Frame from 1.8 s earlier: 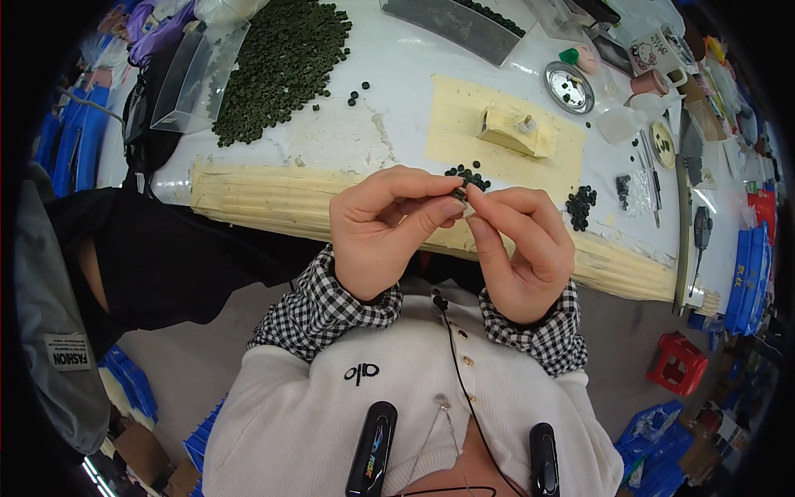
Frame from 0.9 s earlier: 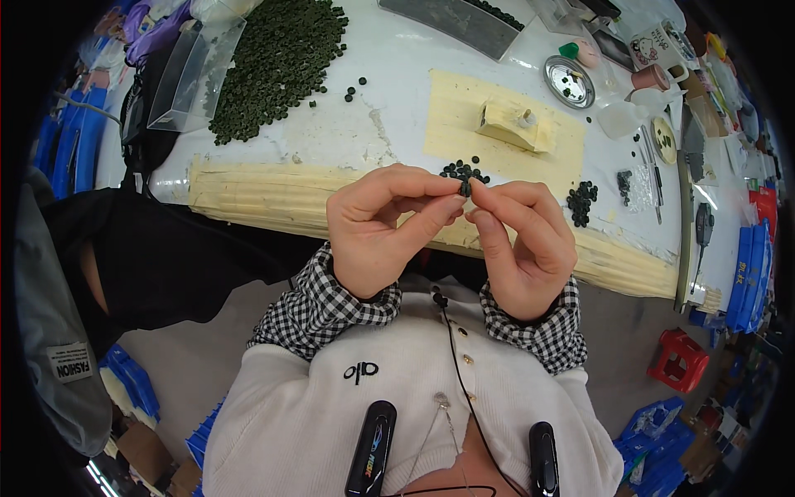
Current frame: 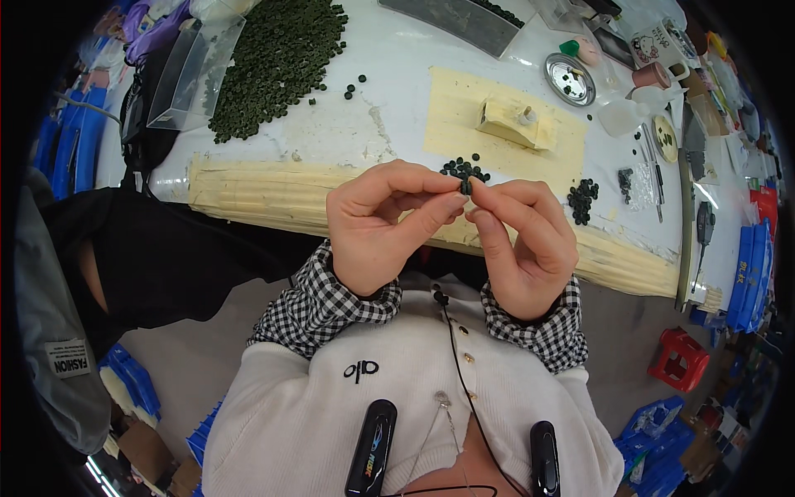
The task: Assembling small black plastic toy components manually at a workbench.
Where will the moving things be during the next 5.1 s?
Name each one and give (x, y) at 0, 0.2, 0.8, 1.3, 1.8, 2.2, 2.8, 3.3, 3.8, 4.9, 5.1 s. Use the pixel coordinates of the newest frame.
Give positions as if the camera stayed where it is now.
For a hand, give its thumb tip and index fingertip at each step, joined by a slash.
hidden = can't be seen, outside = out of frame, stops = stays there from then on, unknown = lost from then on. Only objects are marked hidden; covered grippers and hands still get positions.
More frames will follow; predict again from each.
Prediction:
small black plastic wheel assembly: (466, 188) (466, 188) (458, 184) (456, 187) (457, 190) (457, 187) (456, 187) (451, 188) (398, 189) (418, 179) (415, 176)
left hand: (446, 199)/(450, 182) (447, 199)/(450, 181) (434, 185)/(456, 179) (435, 178)/(463, 192) (438, 184)/(466, 196) (438, 179)/(465, 191) (437, 177)/(466, 187) (430, 177)/(457, 185) (380, 186)/(403, 180) (408, 200)/(404, 173) (406, 195)/(401, 171)

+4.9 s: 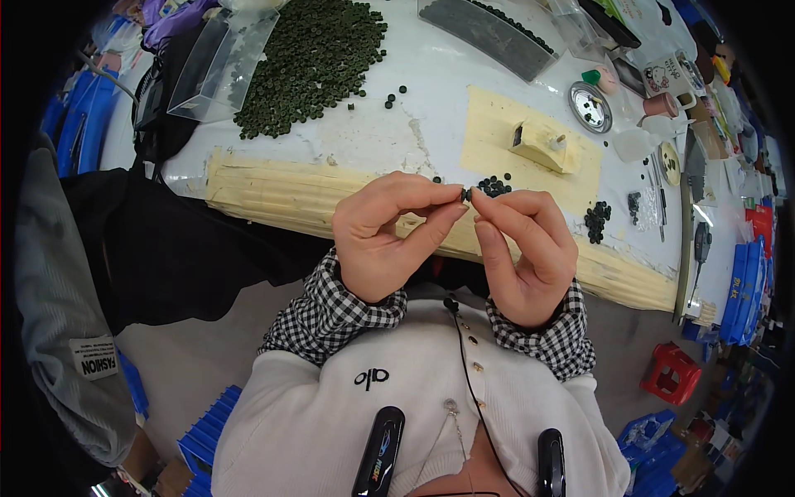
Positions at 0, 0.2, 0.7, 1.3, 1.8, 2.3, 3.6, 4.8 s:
small black plastic wheel assembly: (466, 195) (464, 192) (464, 193) (467, 194) (456, 191) (386, 159) (320, 136) (425, 169)
right hand: (482, 226)/(479, 191) (479, 224)/(476, 191) (478, 224)/(475, 191) (480, 225)/(481, 193) (473, 221)/(470, 187) (431, 210)/(416, 174) (345, 159)/(314, 125) (440, 180)/(434, 154)

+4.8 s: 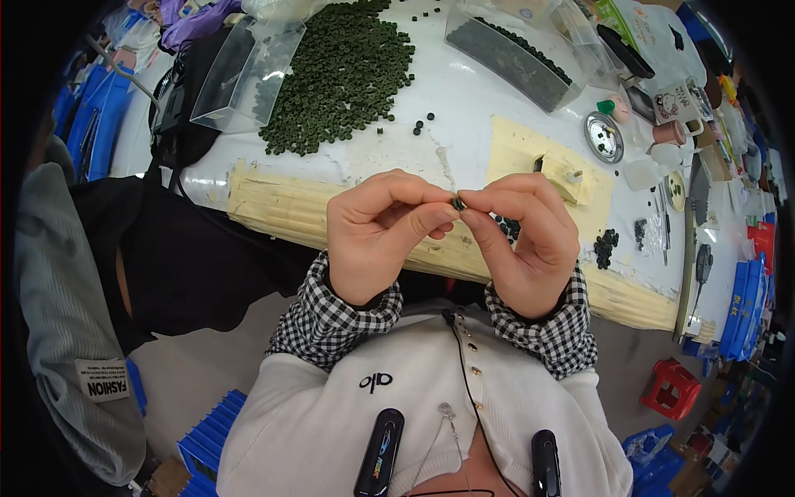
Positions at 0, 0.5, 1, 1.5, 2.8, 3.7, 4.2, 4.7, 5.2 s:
small black plastic wheel assembly: (457, 204) (485, 208) (490, 208) (487, 211) (483, 254) (476, 224) stops
small black plastic wheel assembly: (463, 208) (463, 208) (463, 208) (463, 208) (463, 208) (463, 208) (469, 205) (482, 215) (485, 219)
left hand: (445, 212)/(446, 197) (466, 216)/(472, 191) (473, 218)/(478, 192) (470, 220)/(471, 198) (475, 253)/(476, 248) (446, 215)/(453, 198) (459, 213)/(462, 191) (472, 221)/(479, 196) unknown
right hand: (470, 215)/(468, 192) (490, 216)/(493, 192) (496, 220)/(496, 192) (494, 222)/(495, 193) (503, 262)/(504, 240) (517, 249)/(519, 228) stops

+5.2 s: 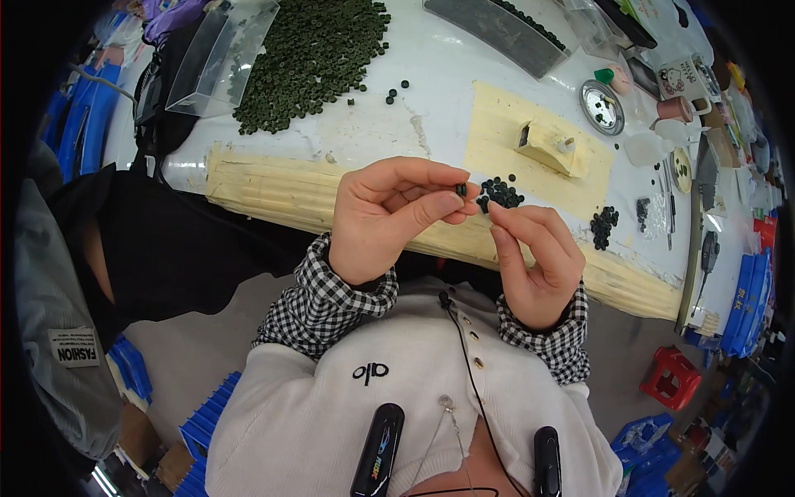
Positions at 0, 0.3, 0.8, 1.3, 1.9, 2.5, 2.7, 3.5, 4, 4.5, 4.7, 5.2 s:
small black plastic wheel assembly: (460, 190) (462, 192) (451, 170) (456, 100) stops
small black plastic disc: hidden hidden hidden hidden hidden hidden hidden (479, 219) (513, 216) (515, 221) stops
small black round plastic piece: hidden hidden hidden hidden hidden hidden hidden hidden (547, 232) (535, 229) (525, 227) (527, 219)
right hand: (498, 230)/(496, 204) (496, 229)/(494, 204) (541, 210)/(545, 190) (600, 222)/(607, 210) (601, 221)/(607, 219) (587, 216)/(593, 215) (581, 218)/(587, 216) (556, 235)/(561, 220) (547, 243)/(545, 216) (527, 242)/(537, 221) (518, 240)/(527, 218) (523, 234)/(532, 204)

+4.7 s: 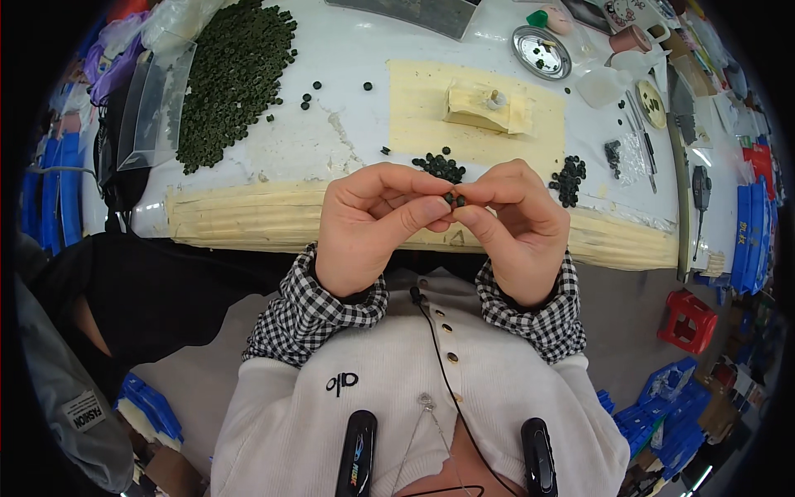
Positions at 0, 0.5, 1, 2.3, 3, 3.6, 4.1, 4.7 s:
small black plastic disc: (448, 199) (453, 194) hidden (449, 182) (445, 187) stops
small black round plastic piece: (461, 201) (462, 192) hidden (453, 182) (449, 186) stops
left hand: (431, 206)/(438, 187) (430, 190)/(450, 184) (441, 169)/(451, 166) (434, 197)/(441, 173) (432, 202)/(437, 180) (427, 205)/(436, 185) unknown
right hand: (457, 218)/(459, 192) (462, 209)/(461, 175) (464, 208)/(460, 169) (471, 216)/(459, 183) (466, 221)/(453, 189) stops

